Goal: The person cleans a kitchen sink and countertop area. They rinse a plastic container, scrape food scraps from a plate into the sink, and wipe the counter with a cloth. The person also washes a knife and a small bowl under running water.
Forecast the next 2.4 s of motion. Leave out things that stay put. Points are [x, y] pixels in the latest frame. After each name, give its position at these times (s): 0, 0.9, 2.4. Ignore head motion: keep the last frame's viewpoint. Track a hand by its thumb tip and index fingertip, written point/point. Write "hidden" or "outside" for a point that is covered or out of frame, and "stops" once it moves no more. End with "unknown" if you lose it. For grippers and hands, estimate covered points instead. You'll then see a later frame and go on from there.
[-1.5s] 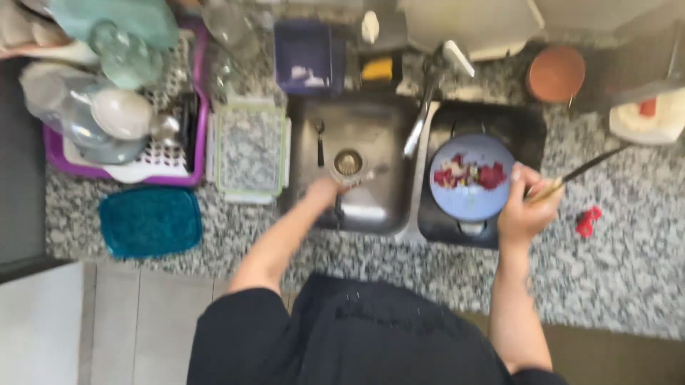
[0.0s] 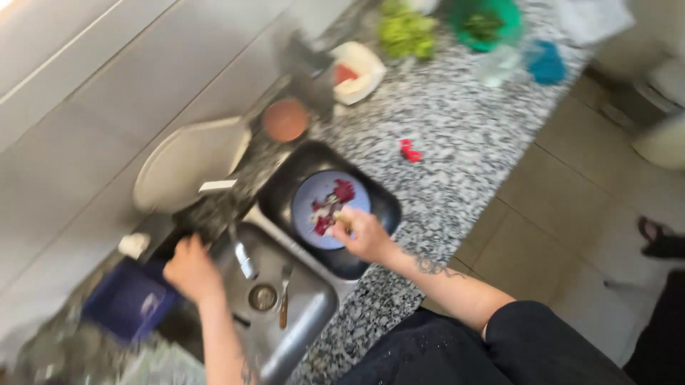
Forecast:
knife with a light wooden handle: [333, 217] outside outside
left hand: [209, 241]/[199, 239] [432, 375]/[431, 370] outside
right hand: [332, 226]/[340, 225] outside outside

